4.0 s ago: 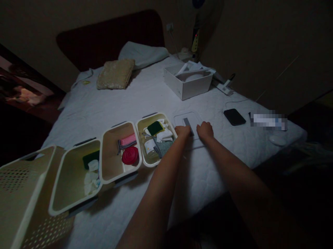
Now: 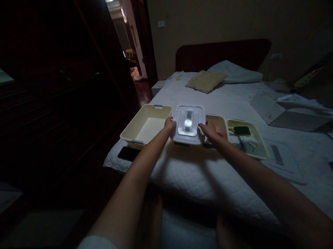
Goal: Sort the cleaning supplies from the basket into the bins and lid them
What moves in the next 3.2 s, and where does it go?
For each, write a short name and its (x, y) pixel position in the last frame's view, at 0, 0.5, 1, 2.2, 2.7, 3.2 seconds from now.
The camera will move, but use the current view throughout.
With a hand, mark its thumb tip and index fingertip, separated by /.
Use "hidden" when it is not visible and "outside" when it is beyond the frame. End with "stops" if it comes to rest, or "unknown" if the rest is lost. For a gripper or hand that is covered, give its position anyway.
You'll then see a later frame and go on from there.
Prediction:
cream perforated basket: (147, 126) (147, 126) (147, 126) (148, 126) (139, 122) (134, 122)
white bin lid with gray handle: (188, 122) (184, 126) (184, 128) hidden hidden hidden
left hand: (176, 124)/(175, 117) (172, 129)/(172, 122) (172, 130)/(173, 123) (165, 129)/(165, 130) (155, 125)/(155, 125) (152, 125)/(150, 124)

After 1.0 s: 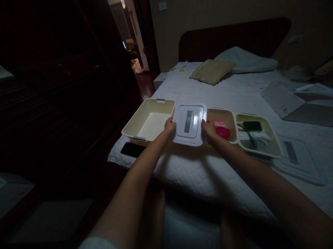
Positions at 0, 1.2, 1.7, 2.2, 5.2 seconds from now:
cream perforated basket: (149, 122) (151, 120) (142, 116) (137, 116) (138, 119)
white bin lid with gray handle: (188, 123) hidden hidden hidden (176, 128)
left hand: (176, 126)/(176, 119) (168, 125)/(168, 125) (157, 120)/(158, 120) (154, 121)/(153, 119) (161, 129)/(163, 127)

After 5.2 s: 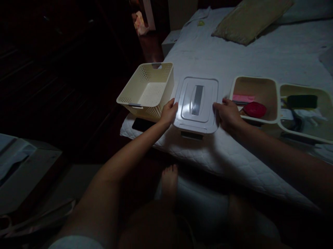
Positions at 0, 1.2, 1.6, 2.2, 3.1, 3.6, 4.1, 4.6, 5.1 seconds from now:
white bin lid with gray handle: (197, 102) (197, 109) stops
left hand: (179, 102)/(180, 100) (181, 109)/(184, 106) (177, 106)/(178, 112) (177, 106)/(176, 114) (173, 106)/(176, 116) (179, 128)/(179, 120) (181, 132)/(188, 130) (179, 133)/(186, 131) (183, 135)/(186, 129)
right hand: (213, 104)/(216, 99) (210, 113)/(209, 108) (212, 109)/(213, 106) (212, 107)/(212, 109) (210, 108)/(212, 115) (209, 115)/(210, 110) (198, 138)/(194, 132) (199, 139)/(195, 132) (196, 140)/(196, 131)

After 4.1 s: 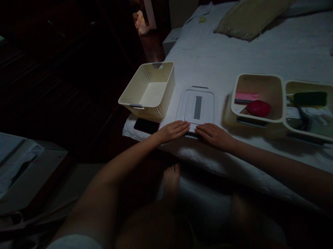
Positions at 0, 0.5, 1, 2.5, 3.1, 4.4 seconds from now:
cream plastic bin with gray latches: (194, 135) (193, 135) (193, 135) (193, 132) (205, 129) (194, 130)
left hand: (182, 132)/(189, 130) (180, 133)/(187, 131) (184, 136)/(187, 129) (182, 97)/(179, 104) (178, 96)/(182, 103) (194, 92)/(193, 94)
right hand: (200, 139)/(195, 132) (201, 139)/(197, 132) (198, 140)/(198, 131) (208, 112)/(208, 111) (213, 97)/(214, 101) (207, 116)/(206, 123)

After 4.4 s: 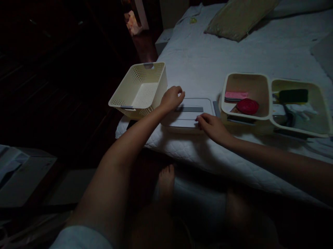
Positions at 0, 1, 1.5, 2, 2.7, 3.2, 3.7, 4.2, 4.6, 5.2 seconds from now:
white bin lid with gray handle: (190, 110) (190, 110) (185, 104) stops
left hand: (184, 92)/(183, 94) (178, 98)/(176, 98) (167, 103)/(165, 106) (170, 108)/(172, 111) (180, 135)/(181, 125) (179, 134)/(179, 126) (176, 133)/(179, 126) (177, 133)/(179, 127) (178, 133)/(178, 128) (174, 118)/(174, 114)
right hand: (197, 115)/(196, 123) (196, 123)/(193, 127) (200, 108)/(199, 110) (204, 97)/(204, 102) (189, 136)/(187, 124) (191, 135)/(191, 127) (192, 135)/(193, 129) (191, 136)/(193, 129) (191, 133)/(192, 128) (199, 116)/(197, 113)

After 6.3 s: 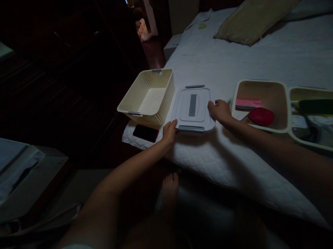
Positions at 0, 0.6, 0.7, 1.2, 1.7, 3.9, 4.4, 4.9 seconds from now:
cream plastic bin with gray latches: (192, 131) (182, 124) (182, 124) (182, 121) (183, 112) stops
white bin lid with gray handle: (193, 106) (181, 101) stops
right hand: (209, 102)/(210, 105) (196, 96)/(198, 98) (196, 96)/(198, 99) (208, 100)/(209, 97) (284, 109)/(283, 99) outside outside outside

